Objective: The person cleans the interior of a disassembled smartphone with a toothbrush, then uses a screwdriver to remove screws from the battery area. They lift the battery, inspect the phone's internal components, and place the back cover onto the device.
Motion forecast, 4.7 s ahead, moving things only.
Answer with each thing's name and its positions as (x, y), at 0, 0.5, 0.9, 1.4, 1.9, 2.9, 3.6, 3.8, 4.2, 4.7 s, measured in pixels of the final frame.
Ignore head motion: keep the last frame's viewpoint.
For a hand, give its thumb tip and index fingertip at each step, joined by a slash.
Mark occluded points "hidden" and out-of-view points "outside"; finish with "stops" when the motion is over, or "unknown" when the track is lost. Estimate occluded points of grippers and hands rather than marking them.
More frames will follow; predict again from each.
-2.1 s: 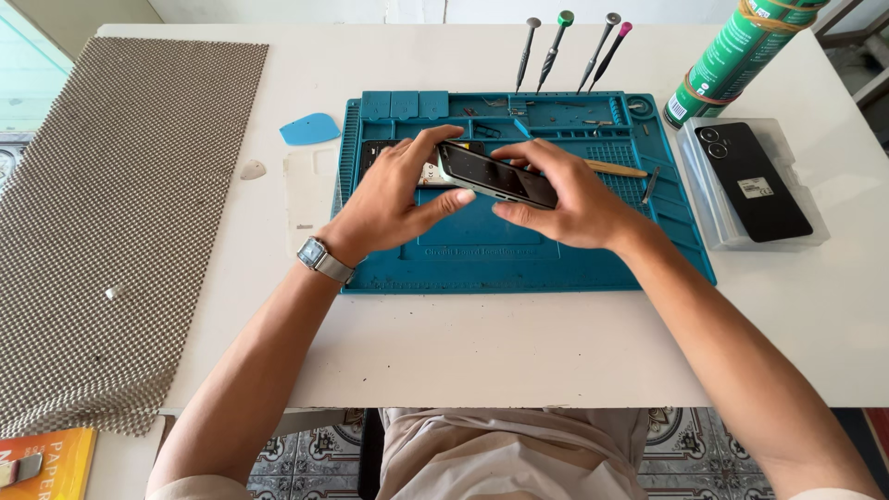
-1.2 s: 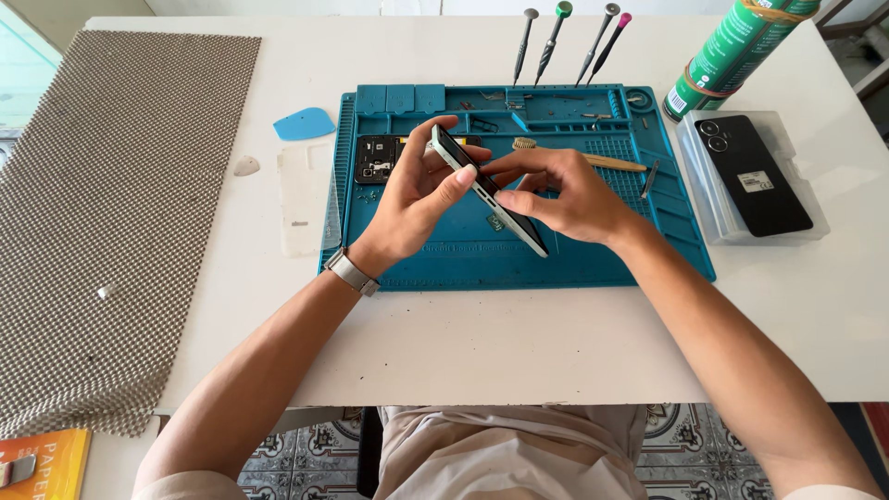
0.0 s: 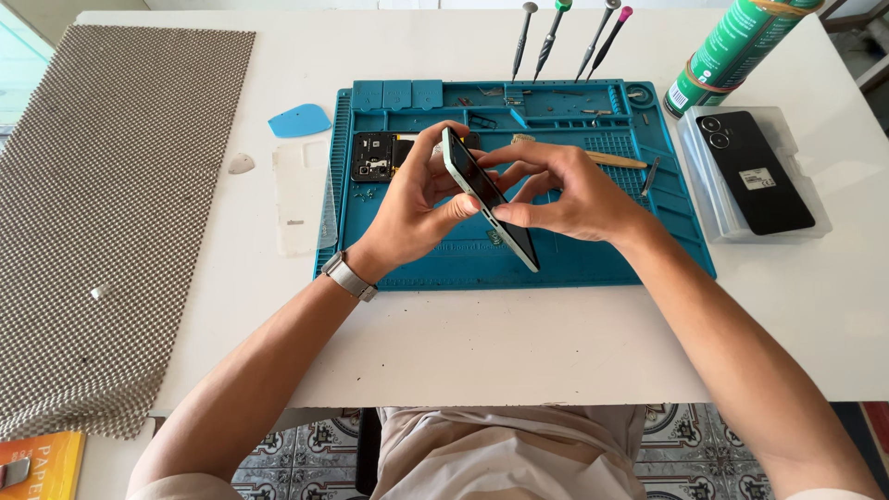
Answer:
opened smartphone with pale green frame: (489, 199) (492, 200) (489, 202) (495, 207) (490, 203) (498, 204) (480, 207) (492, 215) (507, 211) (505, 215)
thin metal pry tool: (650, 178) (650, 178) (650, 178) (650, 178) (650, 178) (650, 178) hidden hidden hidden (549, 172)
left hand: (475, 213)/(464, 128) (478, 219)/(469, 128) (473, 222)/(469, 129) (486, 239)/(482, 130) (477, 219)/(467, 112) (494, 228)/(479, 112) (469, 210)/(457, 157) (471, 211)/(454, 186) (466, 221)/(461, 206) (456, 228)/(495, 207)
right hand: (498, 215)/(475, 166) (502, 214)/(487, 168) (497, 206)/(489, 169) (497, 200)/(499, 174) (496, 201)/(486, 169) (516, 166)/(505, 159) (618, 177)/(629, 165) (612, 173)/(629, 170) (647, 171)/(672, 183) (536, 194)/(538, 190)

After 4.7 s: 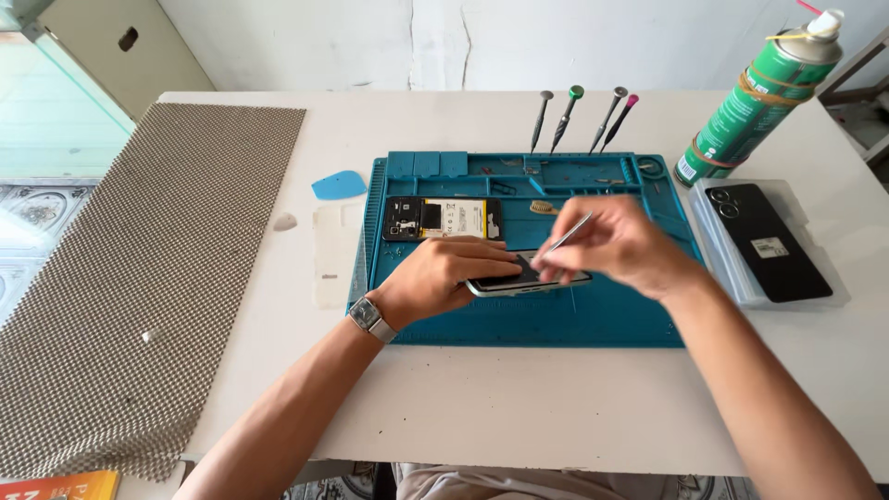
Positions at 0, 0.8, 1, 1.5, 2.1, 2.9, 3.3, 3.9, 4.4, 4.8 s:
opened smartphone with pale green frame: (525, 274) (522, 251) (520, 249) (510, 240) (512, 237) (516, 228) (512, 220) (515, 221) stops
thin metal pry tool: (565, 237) (553, 241) (551, 241) (538, 246) (538, 252) hidden hidden hidden hidden hidden
left hand: (480, 284)/(516, 266) (481, 276)/(519, 247) (480, 276)/(517, 245) (493, 265)/(514, 241) (487, 263)/(512, 235) (498, 258)/(526, 243) (501, 260)/(527, 239) (503, 260)/(528, 246) (507, 264)/(531, 259) (508, 266)/(533, 257)
right hand: (554, 255)/(556, 252) (538, 266)/(533, 275) (537, 265)/(531, 272) (530, 262)/(522, 274) (527, 266)/(519, 278) (628, 216)/(664, 231) (571, 205)/(553, 209) (573, 200)/(556, 210) (575, 199)/(555, 193) (583, 194)/(560, 195)

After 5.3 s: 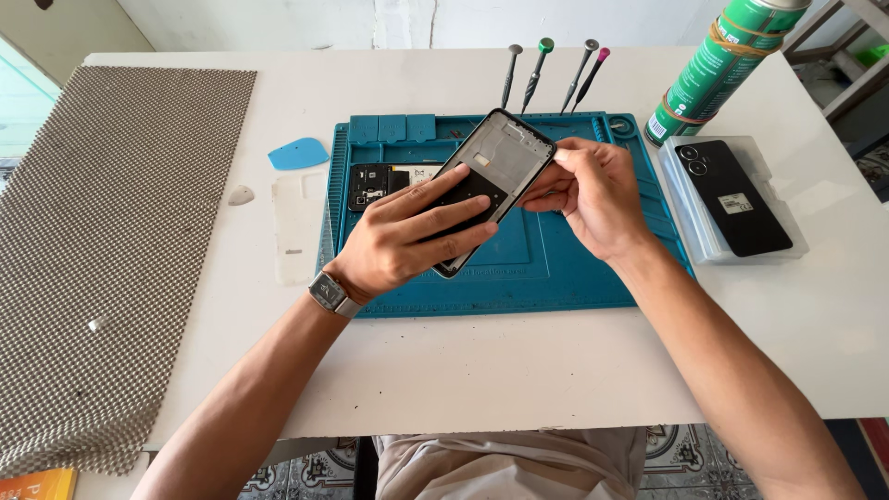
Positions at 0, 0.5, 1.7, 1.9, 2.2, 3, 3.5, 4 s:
opened smartphone with pale green frame: (486, 187) (483, 189) (457, 183) (456, 175) (461, 186) (469, 188) (472, 184) (473, 179)
left hand: (472, 240)/(493, 230) (468, 240)/(492, 230) (416, 166)/(416, 151) (413, 164)/(418, 158) (422, 172)/(430, 165) (425, 173)/(433, 170) (431, 176)/(438, 174) (417, 166)/(436, 172)
right hand: (566, 150)/(537, 160) (570, 148)/(536, 172) (536, 167)/(507, 150) (523, 181)/(502, 127) (529, 181)/(508, 122) (523, 205)/(517, 125) (523, 205)/(524, 123) (532, 196)/(528, 121)

